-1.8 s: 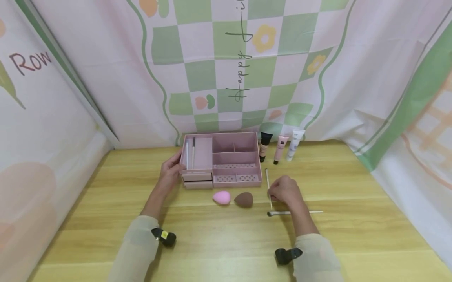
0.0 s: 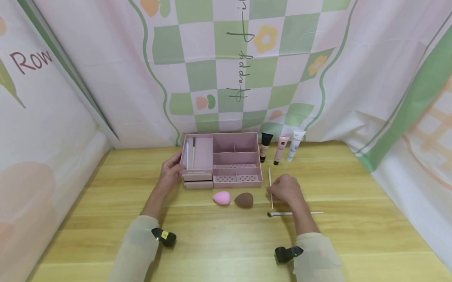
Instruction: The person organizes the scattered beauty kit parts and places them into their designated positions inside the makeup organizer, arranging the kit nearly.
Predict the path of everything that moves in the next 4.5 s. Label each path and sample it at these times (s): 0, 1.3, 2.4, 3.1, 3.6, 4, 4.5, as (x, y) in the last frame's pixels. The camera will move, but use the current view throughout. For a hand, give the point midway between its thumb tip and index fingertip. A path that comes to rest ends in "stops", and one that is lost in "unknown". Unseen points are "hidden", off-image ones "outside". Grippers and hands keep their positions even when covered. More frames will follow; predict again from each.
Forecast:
thin white makeup brush with small tip: (270, 187) (263, 177) (243, 162) (226, 157) (215, 154) (209, 152) (203, 150)
right hand: (279, 192) (273, 179) (253, 166) (237, 159) (225, 157) (218, 154) (212, 153)

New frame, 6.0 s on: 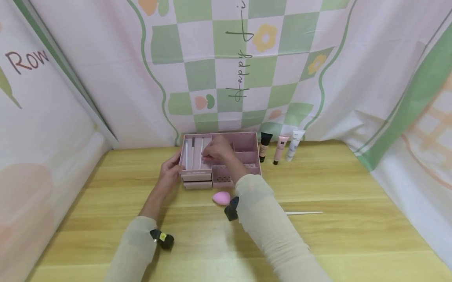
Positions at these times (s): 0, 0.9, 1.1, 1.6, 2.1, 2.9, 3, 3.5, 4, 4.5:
right hand: (213, 154) (221, 152) (227, 153) (245, 155) (268, 167) (303, 194) (305, 199) (304, 214) stops

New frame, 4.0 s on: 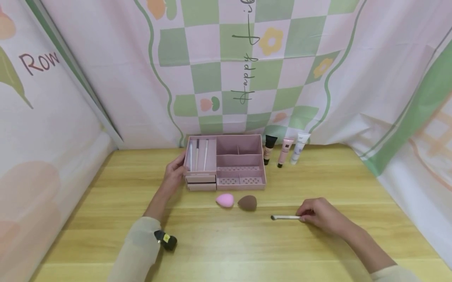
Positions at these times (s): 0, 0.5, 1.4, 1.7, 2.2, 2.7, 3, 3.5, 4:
white makeup brush with dark bristles: (295, 217) (295, 217) (291, 210) (288, 201) (276, 190) (263, 176) (256, 169) (245, 157) (241, 155)
right hand: (307, 219) (307, 220) (303, 211) (301, 202) (289, 190) (277, 177) (271, 171) (258, 159) (251, 156)

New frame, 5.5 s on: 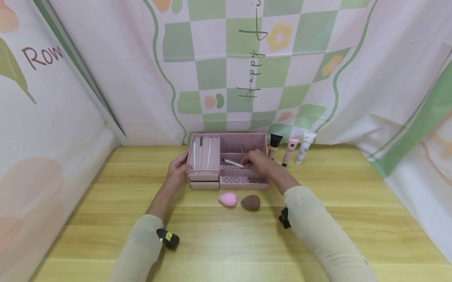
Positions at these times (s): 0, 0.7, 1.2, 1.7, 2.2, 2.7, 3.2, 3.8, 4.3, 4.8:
right hand: (253, 166) (253, 166) (252, 164) (254, 165) (254, 172) (247, 185) (239, 197) (238, 199) (240, 198) (241, 195)

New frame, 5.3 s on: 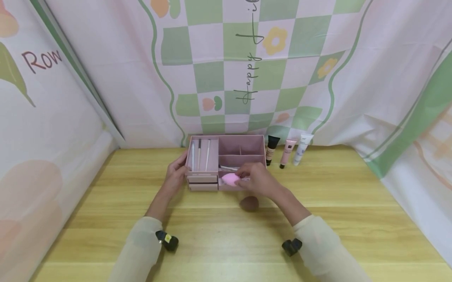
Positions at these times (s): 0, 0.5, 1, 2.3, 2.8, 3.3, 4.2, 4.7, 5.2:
right hand: (245, 180) (245, 178) (241, 180) (242, 179) (247, 179) (254, 187) (260, 204) stops

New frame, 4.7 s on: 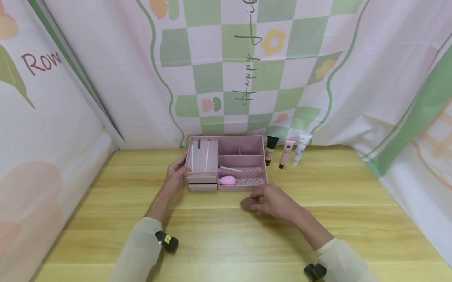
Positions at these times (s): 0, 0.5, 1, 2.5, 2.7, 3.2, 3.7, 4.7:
brown makeup sponge: (249, 204) (249, 204) (250, 203) (250, 177) (250, 177) (250, 180) stops
right hand: (260, 204) (261, 205) (263, 203) (262, 178) (261, 179) (261, 180) (261, 180) (270, 171)

